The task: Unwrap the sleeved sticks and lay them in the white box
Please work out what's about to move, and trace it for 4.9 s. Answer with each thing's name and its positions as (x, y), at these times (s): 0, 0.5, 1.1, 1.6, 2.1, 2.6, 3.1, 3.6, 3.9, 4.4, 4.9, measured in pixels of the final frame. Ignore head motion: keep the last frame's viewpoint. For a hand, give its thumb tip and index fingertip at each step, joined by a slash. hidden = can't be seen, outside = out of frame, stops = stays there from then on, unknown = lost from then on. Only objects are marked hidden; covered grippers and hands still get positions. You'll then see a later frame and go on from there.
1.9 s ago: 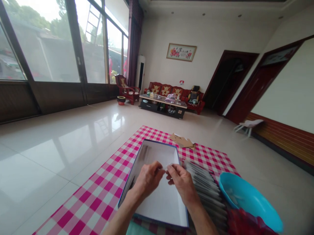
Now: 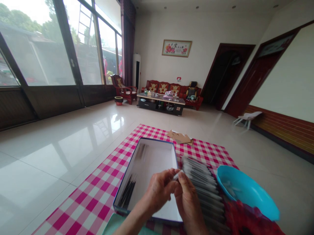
clear tube sleeve: (166, 183) (165, 182) (161, 182) (162, 181) (159, 182) (161, 183) (167, 186) (176, 184) (152, 156) (149, 153) (146, 153)
small translucent cap: (178, 175) (180, 173) (190, 169) (228, 178) hidden hidden hidden hidden hidden hidden hidden
left hand: (178, 180)/(179, 179) (172, 178)/(175, 175) (172, 174)/(170, 187) (173, 176)/(172, 177) (165, 169)/(164, 168) (166, 170)/(163, 168) (169, 179)/(170, 176) (170, 184)/(174, 184) (157, 156)/(155, 155) (157, 154)/(155, 151) (176, 196)/(180, 193)
right hand: (180, 173)/(174, 170) (178, 174)/(176, 173) (190, 171)/(186, 168) (225, 176)/(229, 182) (208, 177)/(204, 174) (162, 189)/(164, 185) (166, 187)/(167, 185) (178, 183)/(178, 180) (193, 177)/(193, 170) (203, 177)/(200, 174) outside

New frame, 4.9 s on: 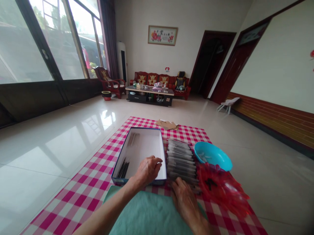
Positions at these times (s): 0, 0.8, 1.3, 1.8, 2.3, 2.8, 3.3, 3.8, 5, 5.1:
clear tube sleeve: hidden (174, 170) (160, 156) (155, 152) (160, 146) (154, 159) (153, 160) stops
small translucent cap: hidden (168, 181) (156, 146) (143, 145) (152, 138) (141, 162) (139, 164) stops
left hand: (160, 164)/(163, 162) (169, 172)/(171, 168) (165, 158)/(164, 160) (161, 155)/(161, 161) (166, 155)/(168, 151) (166, 158)/(168, 158) (166, 157)/(166, 157) (165, 157)/(166, 158) stops
right hand: (178, 190)/(171, 189) (180, 159)/(181, 158) (174, 155)/(171, 155) (169, 158)/(167, 159) (171, 154)/(170, 160) (171, 153)/(170, 159) (171, 155)/(168, 153) (169, 155)/(167, 155) (168, 155)/(165, 154) (167, 154)/(164, 155)

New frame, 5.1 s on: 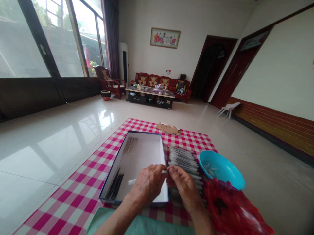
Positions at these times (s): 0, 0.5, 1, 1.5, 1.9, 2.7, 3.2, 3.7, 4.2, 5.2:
clear tube sleeve: (149, 176) (148, 176) (149, 175) (150, 179) (150, 180) (150, 180) (123, 166) (118, 164) (132, 159) (153, 168)
small black end plug: (169, 171) (168, 171) (171, 171) (221, 201) hidden hidden hidden hidden hidden hidden
thin black stick: hidden hidden hidden hidden hidden hidden (156, 166) (123, 185) (122, 186) (119, 187)
small translucent cap: (132, 181) (131, 181) (132, 180) (134, 183) (135, 184) (133, 179) (105, 169) (100, 169) (123, 167) (166, 164)
left hand: (164, 173)/(165, 174) (163, 174)/(164, 174) (164, 173)/(165, 173) (166, 176)/(171, 173) (167, 178)/(170, 176) (171, 183)/(168, 188) (144, 161)/(144, 164) (137, 157)/(139, 158) (142, 155)/(147, 153) (159, 168)/(161, 169)
right hand: (171, 170)/(167, 170) (170, 171)/(166, 169) (174, 171)/(173, 169) (224, 199)/(220, 199) (215, 193)/(212, 191) (179, 182)/(178, 184) (172, 169)/(169, 172) (137, 170)/(134, 173) (144, 159)/(139, 158) (171, 161)/(168, 161)

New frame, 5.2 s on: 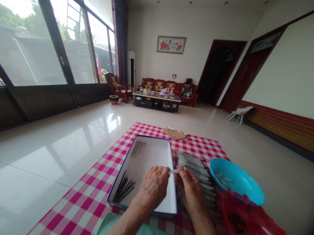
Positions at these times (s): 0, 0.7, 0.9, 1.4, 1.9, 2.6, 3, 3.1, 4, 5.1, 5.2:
clear tube sleeve: (162, 175) (164, 186) (167, 185) (163, 177) (160, 176) (158, 180) (150, 174) (151, 171) (147, 153) (143, 151) (143, 151)
small translucent cap: (175, 171) (192, 170) (209, 166) (245, 184) (239, 183) hidden hidden hidden hidden hidden hidden
black stick in clear capped sleeve: hidden hidden hidden hidden hidden hidden hidden hidden hidden (177, 172) (173, 178)
left hand: (167, 176)/(170, 176) (176, 179)/(177, 191) (178, 178)/(179, 191) (169, 172)/(170, 176) (167, 172)/(168, 177) (164, 179)/(172, 179) (159, 178)/(163, 180) (155, 172)/(160, 168) (134, 154)/(137, 151) (170, 172)/(172, 167) (171, 172)/(173, 169)
right hand: (180, 169)/(177, 168) (197, 165)/(193, 165) (216, 162)/(211, 160) (239, 184)/(238, 182) (239, 185)/(236, 184) (181, 177)/(176, 168) (167, 177)/(165, 179) (164, 170)/(163, 172) (152, 153)/(153, 154) (181, 178)/(178, 174) (176, 181)/(172, 177)

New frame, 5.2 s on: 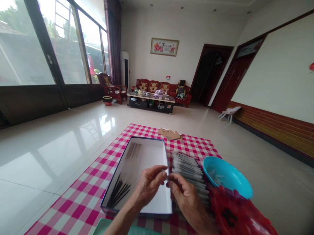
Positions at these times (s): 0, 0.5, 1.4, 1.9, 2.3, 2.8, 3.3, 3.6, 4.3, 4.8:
black stick in clear capped sleeve: (168, 178) (170, 174) (167, 174) (156, 183) (156, 183) (155, 181) (154, 180) stops
left hand: (166, 172)/(168, 169) (170, 173)/(171, 172) (163, 172)/(164, 162) (170, 181)/(171, 184) (170, 181)/(171, 183) (170, 181)/(171, 182) (169, 179)/(169, 180) stops
right hand: (171, 181)/(167, 177) (174, 180)/(169, 175) (178, 176)/(177, 177) (177, 176)/(176, 181) (177, 176)/(174, 176) (177, 179)/(174, 174) (176, 178)/(173, 174) (175, 178)/(173, 176) stops

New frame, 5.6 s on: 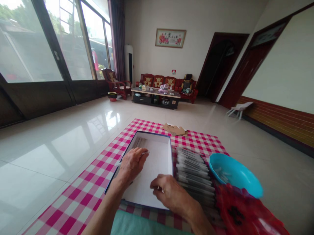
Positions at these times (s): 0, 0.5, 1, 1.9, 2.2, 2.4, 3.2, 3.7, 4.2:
white box with blue rim: (146, 168) (145, 174) (145, 175) (145, 175) (145, 175) (145, 175) (148, 169) (149, 165) (149, 165)
black stick in clear capped sleeve: (132, 159) (131, 158) (124, 155) (124, 155) (124, 156) (125, 156) (133, 159) (137, 162) (143, 165)
small black end plug: hidden hidden hidden (121, 192) (120, 195) (125, 188) (137, 207) hidden hidden
left hand: (147, 154)/(149, 153) (144, 152)/(145, 151) (135, 147)/(136, 146) (136, 148)/(138, 147) (137, 148)/(139, 147) (138, 149)/(139, 148) (146, 152)/(147, 153) (152, 157)/(153, 157) (158, 163)/(160, 163)
right hand: (158, 193)/(150, 192) (138, 215)/(134, 202) (128, 200)/(116, 190) (127, 191)/(122, 185) (123, 197)/(119, 194) (128, 194)/(125, 187) (142, 213)/(137, 208) (184, 192)/(178, 187) (234, 206)/(229, 202)

